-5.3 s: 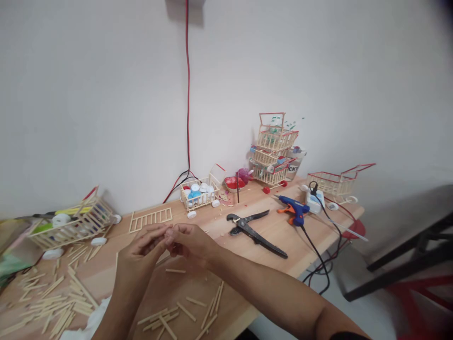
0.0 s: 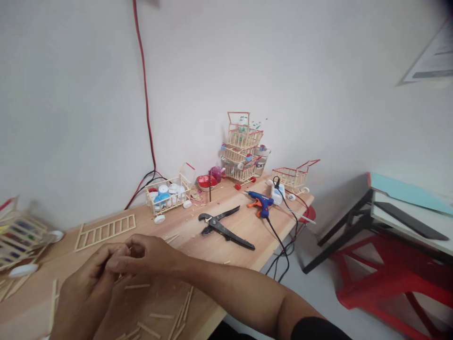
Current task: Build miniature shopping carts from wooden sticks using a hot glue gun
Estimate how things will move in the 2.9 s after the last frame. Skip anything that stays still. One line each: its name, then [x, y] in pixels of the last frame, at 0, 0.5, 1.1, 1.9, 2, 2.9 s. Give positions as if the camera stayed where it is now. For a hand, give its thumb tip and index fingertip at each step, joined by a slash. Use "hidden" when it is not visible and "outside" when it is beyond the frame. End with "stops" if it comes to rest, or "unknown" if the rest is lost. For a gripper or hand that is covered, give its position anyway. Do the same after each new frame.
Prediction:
ladder-shaped wooden stick panel: [106, 231] [106, 231] [106, 231] [117, 229] [118, 228] [103, 251]
left hand: [119, 254]/[122, 257] [128, 253]/[113, 276] [82, 252]/[86, 248] [105, 239]/[121, 222] [106, 239]/[120, 224] [105, 251]/[104, 246]
right hand: [104, 273]/[117, 263] [127, 239]/[134, 256] [207, 199]/[209, 220] [195, 190]/[196, 192] [190, 190]/[192, 192] [192, 181]/[193, 188]

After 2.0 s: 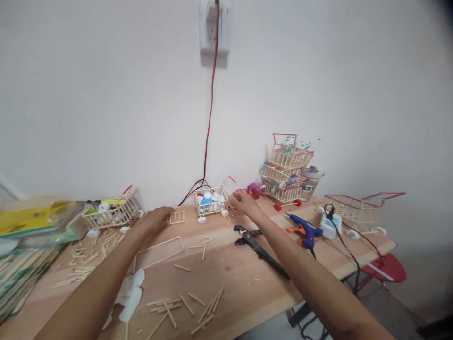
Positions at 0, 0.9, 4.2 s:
wooden stick cart with plain rim and red handle bar: [212, 201] [213, 202] [206, 230]
ladder-shaped wooden stick panel: [173, 217] [164, 230] [181, 230]
left hand: [166, 223]/[175, 214] [165, 231]/[164, 228] [209, 230]/[205, 212]
right hand: [230, 198]/[232, 201] [232, 191]/[232, 198] [354, 201]/[362, 202]

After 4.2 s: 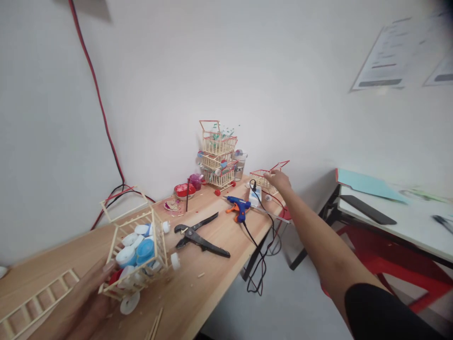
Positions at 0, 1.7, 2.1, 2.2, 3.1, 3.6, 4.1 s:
wooden stick cart with plain rim and red handle bar: [136, 251] hidden hidden hidden [162, 224] stops
wooden stick cart with red rim and red handle: [263, 179] [273, 175] [269, 179] [269, 180] [275, 176] [279, 171] [296, 152]
white and blue power strip: [255, 195] [255, 195] [255, 195] [255, 195] [263, 195] [264, 193] [267, 195]
right hand: [266, 175]/[271, 175] [280, 181]/[278, 185] [277, 177]/[277, 182] [277, 177]/[277, 183] [275, 176]/[276, 181] [279, 173]/[280, 180] [299, 157]/[296, 163]

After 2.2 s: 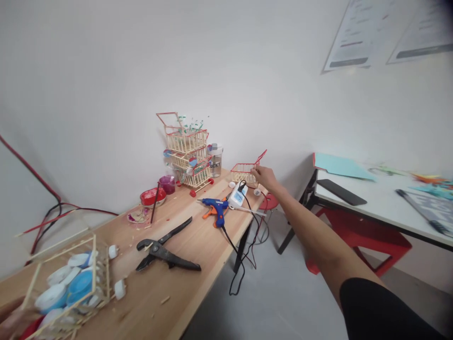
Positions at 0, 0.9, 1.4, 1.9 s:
wooden stick cart with red rim and red handle: [244, 175] [248, 171] [250, 166] [266, 144]
right hand: [253, 170]/[254, 176] [251, 170]/[253, 175] [253, 167]/[255, 174] [271, 148]/[269, 155]

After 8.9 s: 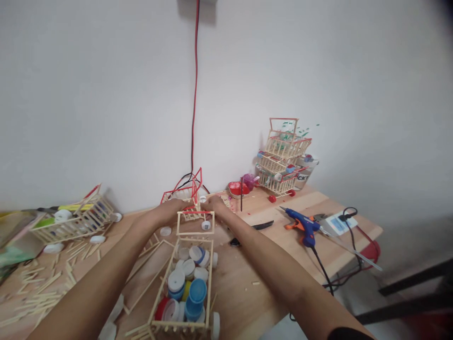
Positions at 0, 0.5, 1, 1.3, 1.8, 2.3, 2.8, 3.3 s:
wooden stick cart with red rim and red handle: [180, 199] [180, 199] [181, 199] [182, 202] [174, 206] [174, 206] [170, 209] [150, 213]
ladder-shaped wooden stick panel: [148, 246] [148, 246] [148, 246] [148, 246] [148, 246] [148, 246] [146, 246] [141, 260]
left hand: [193, 216]/[196, 218] [196, 216]/[194, 215] [195, 216]/[196, 213] [177, 212]/[186, 201] [150, 217]/[162, 210] [152, 215]/[162, 211] [141, 244]/[143, 254] [140, 248]/[139, 250]
right hand: [202, 207]/[204, 210] [199, 202]/[203, 199] [211, 204]/[206, 200] [207, 197]/[203, 193] [188, 191]/[193, 197] [189, 198]/[193, 202] [187, 196]/[196, 209] [171, 196]/[173, 207]

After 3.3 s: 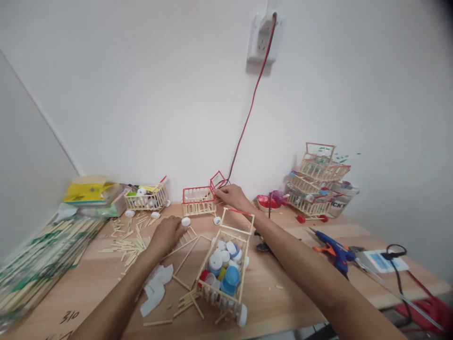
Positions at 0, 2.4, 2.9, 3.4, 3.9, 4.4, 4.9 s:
wooden stick cart with plain rim and red handle bar: [224, 268] hidden [167, 175] [181, 179] [197, 180] stops
wooden stick cart with red rim and red handle: [199, 201] [196, 200] [189, 202] [191, 204] stops
ladder-shaped wooden stick panel: [181, 239] [168, 245] stops
right hand: [215, 192]/[215, 201] [204, 179]/[210, 194] [203, 204]/[204, 199] [205, 209]/[206, 208] [209, 211]/[209, 208] stops

